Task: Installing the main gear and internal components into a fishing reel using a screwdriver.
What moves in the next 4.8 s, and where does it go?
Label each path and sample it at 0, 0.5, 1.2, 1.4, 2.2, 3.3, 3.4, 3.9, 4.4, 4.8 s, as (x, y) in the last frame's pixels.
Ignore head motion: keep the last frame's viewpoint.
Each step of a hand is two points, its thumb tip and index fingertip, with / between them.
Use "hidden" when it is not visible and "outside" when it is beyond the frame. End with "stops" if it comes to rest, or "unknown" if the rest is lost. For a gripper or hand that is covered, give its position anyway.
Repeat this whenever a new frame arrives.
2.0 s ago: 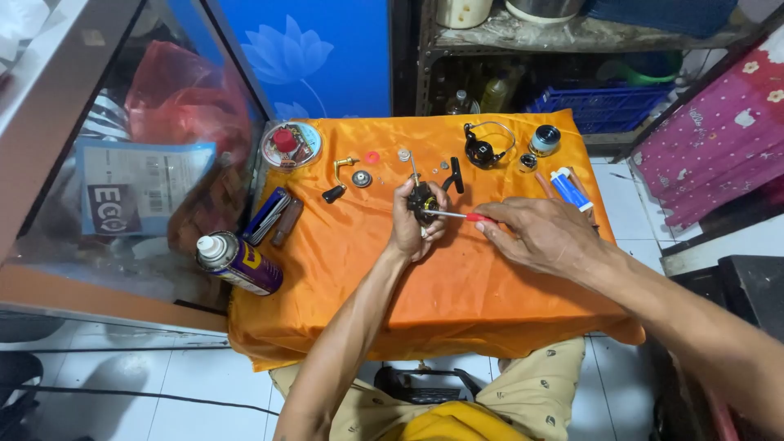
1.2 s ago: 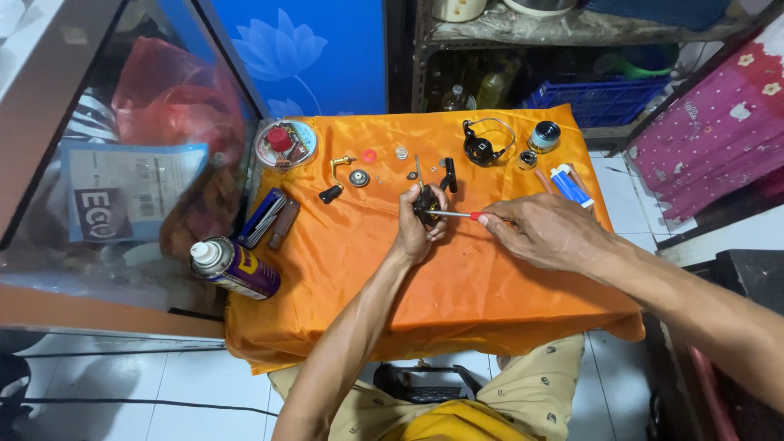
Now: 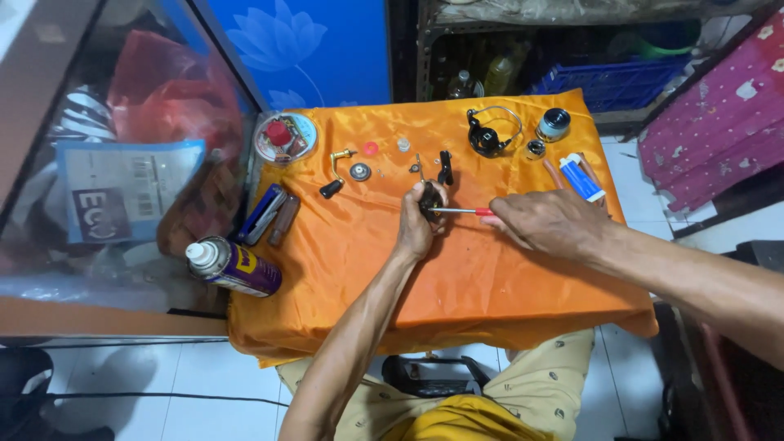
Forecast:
screwdriver shaft with red collar: (486, 212) (483, 212) (477, 210) (478, 210) (482, 210) (488, 213) (492, 213) (491, 214) (495, 213) (509, 213)
left hand: (418, 184)/(446, 203) (413, 183)/(444, 196) (407, 181)/(440, 195) (406, 181)/(440, 194) (409, 182)/(444, 197) (414, 183)/(443, 196) (416, 183)/(446, 199) (413, 182)/(443, 196) (407, 182)/(445, 193) (398, 182)/(442, 181)
right hand: (497, 220)/(507, 213) (485, 214)/(513, 222) (476, 216)/(506, 217) (474, 218)/(502, 215) (484, 215)/(505, 218) (484, 224)/(495, 215) (483, 221)/(509, 215) (485, 220)/(510, 215) (492, 221)/(510, 212) (508, 222)/(526, 213)

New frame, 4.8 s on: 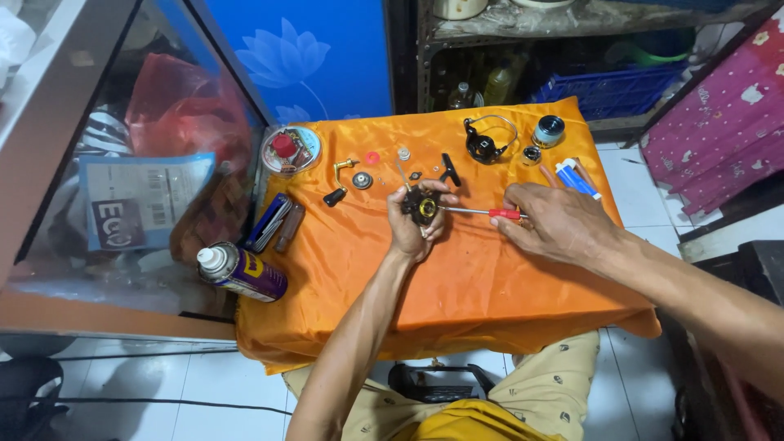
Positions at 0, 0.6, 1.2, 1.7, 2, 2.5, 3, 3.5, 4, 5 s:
screwdriver shaft with red collar: (505, 214) (506, 248) (537, 263) (534, 252) (533, 245) (531, 234) (523, 219) (561, 180) (518, 232) (485, 218)
right hand: (503, 222)/(521, 213) (521, 264)/(518, 252) (578, 287)/(547, 259) (582, 285)/(536, 267) (593, 275)/(550, 260) (545, 235)/(531, 226) (540, 219)/(527, 211) (552, 187)/(546, 171) (523, 243)/(504, 228) (496, 224)/(492, 225)

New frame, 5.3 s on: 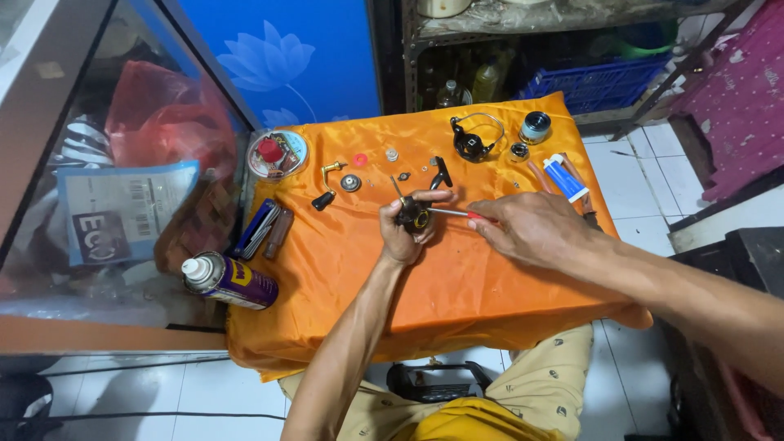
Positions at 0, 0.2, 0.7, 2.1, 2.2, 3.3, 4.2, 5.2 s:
brown screwdriver handle: (278, 233) (278, 233) (278, 233) (278, 233) (278, 233) hidden hidden (580, 228)
left hand: (394, 202)/(447, 188) (402, 208)/(451, 191) (408, 205)/(454, 181) (407, 204)/(443, 207) (402, 202)/(437, 210) (379, 198)/(412, 205) (385, 195)/(421, 205) (392, 194)/(427, 206)
right hand: (479, 225)/(472, 218) (488, 220)/(482, 252) (486, 227)/(493, 240) (479, 213)/(494, 219) (482, 213)/(491, 221) (280, 235)/(272, 240) (537, 213)/(526, 189) (559, 238)/(547, 222)

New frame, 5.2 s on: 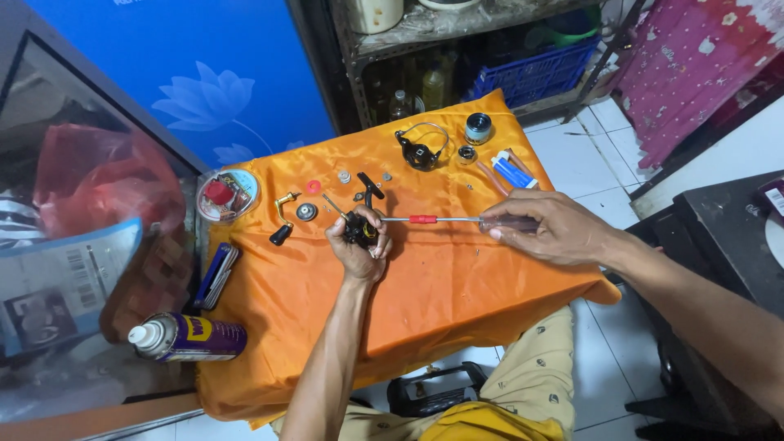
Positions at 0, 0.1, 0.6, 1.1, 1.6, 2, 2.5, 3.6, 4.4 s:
black and gold fishing reel body: (360, 228) (359, 229) (366, 232) (369, 233) (363, 234) (360, 238) (370, 235) (372, 240) (363, 232)
brown screwdriver handle: (514, 223) (514, 220) (516, 223) (471, 226) (459, 226) (457, 225) hidden hidden hidden
left hand: (334, 217)/(372, 223) (333, 218)/(371, 223) (344, 221)/(379, 226) (349, 222)/(383, 229) (340, 231)/(381, 190) (340, 236)/(362, 188) (350, 230)/(381, 184) (353, 236)/(389, 191) (336, 229)/(369, 182)
right hand: (497, 236)/(483, 222) (497, 234)/(484, 220) (500, 231)/(486, 223) (450, 236)/(443, 220) (440, 234)/(432, 238) (436, 231)/(423, 230) (444, 230)/(430, 231) (441, 238)/(465, 230) (422, 224)/(450, 226)

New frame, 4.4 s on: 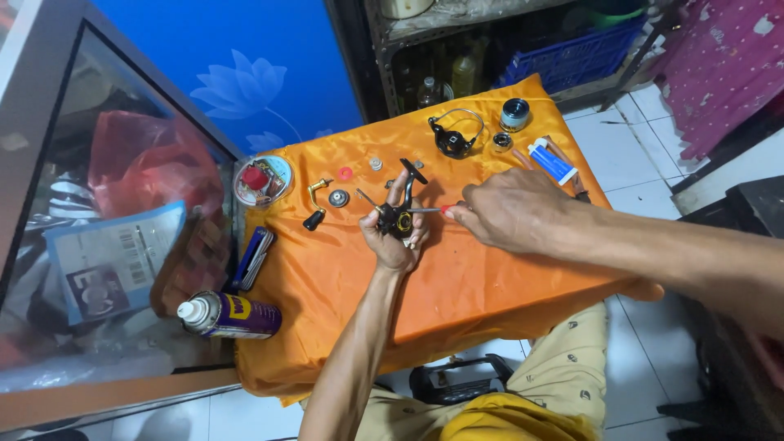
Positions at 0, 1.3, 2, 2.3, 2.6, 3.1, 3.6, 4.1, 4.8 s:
screwdriver shaft with red collar: (447, 209) (434, 207) (447, 205) (453, 204) (458, 203) (457, 208) (468, 209) (532, 218) (523, 229)
left hand: (371, 214)/(404, 168) (366, 210)/(402, 165) (367, 209)/(403, 165) (370, 208)/(408, 166) (373, 208)/(411, 166) (373, 207)/(416, 165) (371, 206)/(414, 166) (367, 199)/(415, 169) (370, 205)/(415, 165)
right hand: (458, 211)/(487, 214) (455, 204)/(464, 198) (461, 200)/(479, 191) (472, 205)/(483, 191) (464, 209)/(490, 195) (477, 208)/(482, 197) (475, 217)/(499, 203) (542, 226)/(561, 215) (578, 254)/(533, 228)

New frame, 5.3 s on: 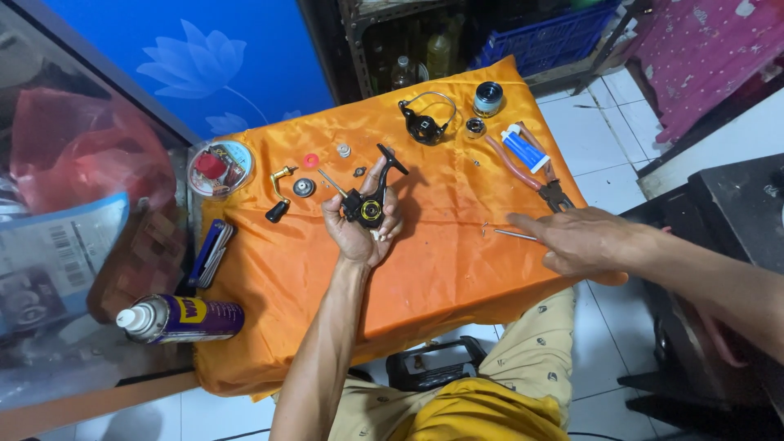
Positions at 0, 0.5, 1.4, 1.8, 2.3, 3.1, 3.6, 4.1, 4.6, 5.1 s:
screwdriver shaft with red collar: (524, 236) (469, 222) (424, 212) (420, 213) (426, 215) (434, 220) (422, 215) (434, 207) stops
left hand: (334, 199)/(384, 156) (333, 195)/(388, 161) (337, 203)/(392, 159) (342, 208)/(387, 157) (354, 216)/(375, 155) (363, 225)/(377, 155) (363, 219)/(376, 158) (362, 214)/(373, 156) stops
right hand: (563, 251)/(520, 223) (484, 237)/(466, 214) (442, 224)/(432, 212) (440, 223)/(431, 212) (448, 214)/(435, 215) (449, 226)/(431, 228) (448, 229)/(426, 210) (442, 220)/(464, 212) (442, 211)/(460, 201) (442, 211)/(462, 202)

